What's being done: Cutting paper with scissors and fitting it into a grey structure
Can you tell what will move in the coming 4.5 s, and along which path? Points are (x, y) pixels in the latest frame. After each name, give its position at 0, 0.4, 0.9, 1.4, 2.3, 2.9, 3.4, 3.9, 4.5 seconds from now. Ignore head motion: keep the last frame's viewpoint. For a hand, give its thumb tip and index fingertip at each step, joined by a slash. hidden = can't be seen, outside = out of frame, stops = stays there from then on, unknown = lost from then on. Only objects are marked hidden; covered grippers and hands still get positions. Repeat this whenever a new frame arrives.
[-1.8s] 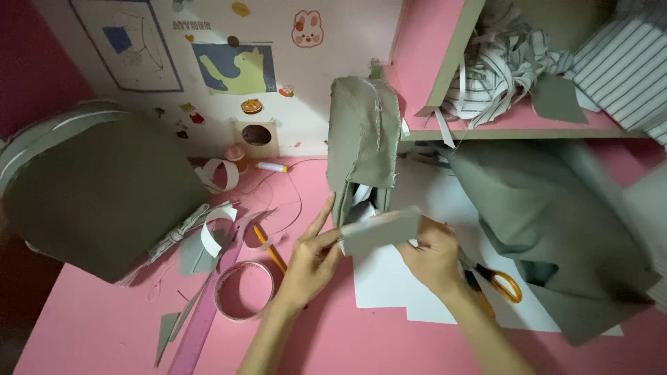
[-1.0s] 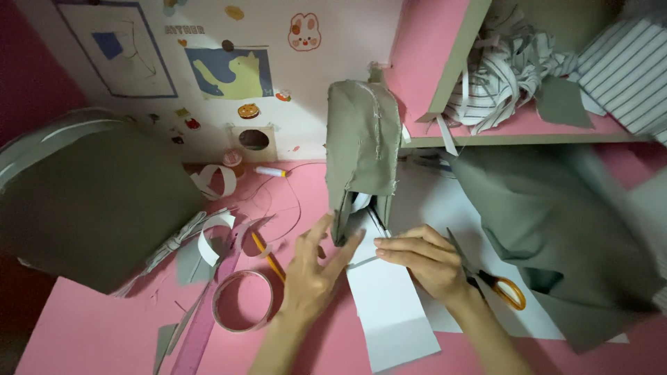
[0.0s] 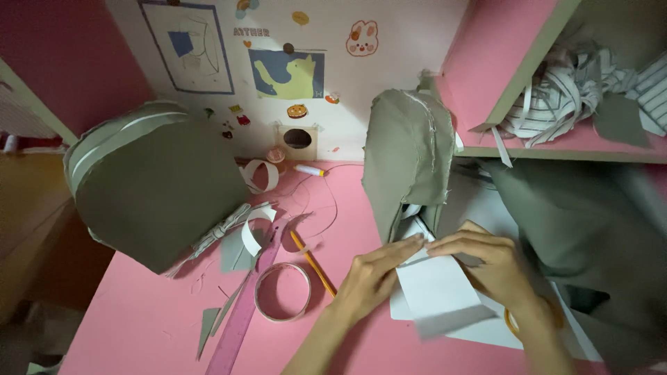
grey fabric strip with white paper backing: (438, 286) (437, 297) hidden hidden (414, 330) (421, 318) stops
sewing needle with thin thread: hidden hidden hidden hidden (530, 144) (413, 219) (412, 245) (313, 210) (342, 247)
left hand: (396, 263)/(422, 244) (389, 268)/(419, 244) (393, 282)/(403, 270) (396, 289)/(394, 289) (382, 314)/(390, 314) (408, 222)/(416, 223) (410, 232)/(411, 239) (321, 218)/(298, 212) (373, 256)/(365, 241)
right hand: (438, 258)/(430, 254) (387, 202)/(375, 188) (273, 138)/(274, 143) (274, 132)/(267, 123) (528, 161)/(517, 169) (423, 248)/(410, 260) (418, 267)/(408, 280) (441, 320)/(429, 337) (537, 280)/(519, 269)

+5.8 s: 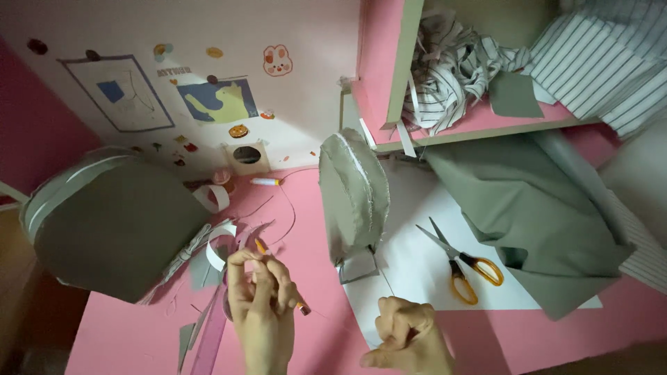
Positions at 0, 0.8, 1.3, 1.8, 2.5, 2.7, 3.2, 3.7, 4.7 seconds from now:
sewing needle with thin thread: (261, 260) (270, 267) (250, 285) (245, 326) (230, 329) (257, 314) (275, 324) (322, 330) (301, 306)
left hand: (260, 262)/(262, 262) (268, 266)/(270, 267) (264, 292)/(253, 291) (276, 340)/(246, 330) (250, 330)/(231, 331) (292, 334)/(266, 330) (278, 328)/(280, 328) (332, 340)/(335, 341) (306, 314)/(309, 315)
right hand: (359, 362)/(404, 349) (376, 344)/(410, 341) (404, 356)/(426, 350) (418, 341)/(414, 332) outside/(335, 351) outside (429, 342)/(419, 353) (397, 325)/(389, 327) outside

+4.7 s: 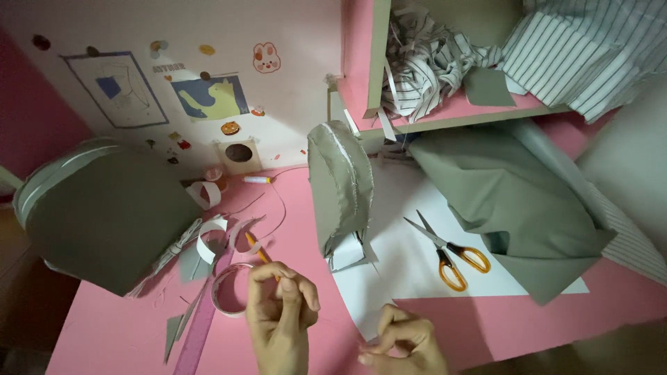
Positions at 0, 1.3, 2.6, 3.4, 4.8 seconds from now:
grey fabric strip with white paper backing: (362, 290) (362, 290) (362, 290) (372, 288) (322, 152)
sewing needle with thin thread: (286, 277) (264, 276) (392, 341) hidden hidden
left hand: (289, 277)/(292, 280) (276, 279)/(265, 277) (403, 341)/(378, 331) (344, 296)/(353, 268) (323, 222)/(297, 188)
right hand: (360, 359)/(376, 359) (384, 338)/(425, 327) (400, 356)/(401, 343) (421, 314)/(394, 289) (354, 195)/(363, 208)

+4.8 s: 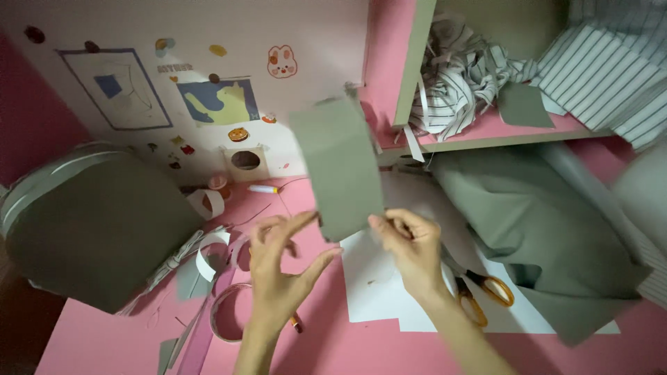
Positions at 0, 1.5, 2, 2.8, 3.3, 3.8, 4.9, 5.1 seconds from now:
grey fabric strip with white paper backing: (340, 170) (317, 151) (309, 150) (311, 145) (308, 148) (299, 147) (332, 148) (346, 144)
small grey fabric pouch with frayed seams: hidden (345, 177) (341, 175) (349, 170) (351, 168) (345, 168) (346, 213) (349, 215)
left hand: (339, 251)/(311, 212) (344, 203)/(341, 199) (343, 195)/(340, 183) (346, 197)/(345, 190) (346, 197)/(337, 199) (340, 200)/(333, 201) (338, 220)/(335, 197) (334, 214)/(337, 203)
right hand: (372, 219)/(381, 233) (361, 197)/(359, 190) (363, 193)/(356, 187) (361, 213)/(358, 194) (359, 211)/(364, 185) (355, 214)/(363, 195) (370, 202)/(371, 194) (379, 202)/(382, 195)

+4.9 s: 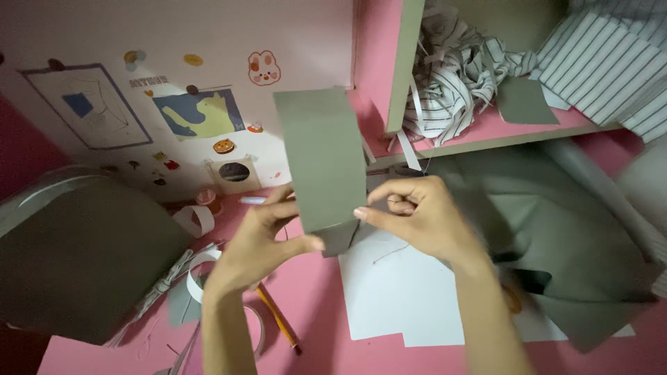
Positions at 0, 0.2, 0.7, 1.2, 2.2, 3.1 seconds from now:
grey fabric strip with white paper backing: (323, 161) (338, 156) (336, 160) (335, 160) (295, 159) (291, 163)
small grey fabric pouch with frayed seams: (342, 231) (345, 234) (347, 233) (350, 230) (344, 183) (342, 180)
left hand: (333, 243)/(329, 217) (328, 236)/(330, 224) (330, 237)/(322, 215) (340, 221)/(346, 220) (353, 219)/(335, 199) (343, 221)/(329, 211)
right hand: (367, 218)/(368, 209) (377, 218)/(380, 210) (377, 211)/(382, 206) (380, 211)/(379, 208) (386, 187)/(367, 182) (367, 196)/(358, 212)

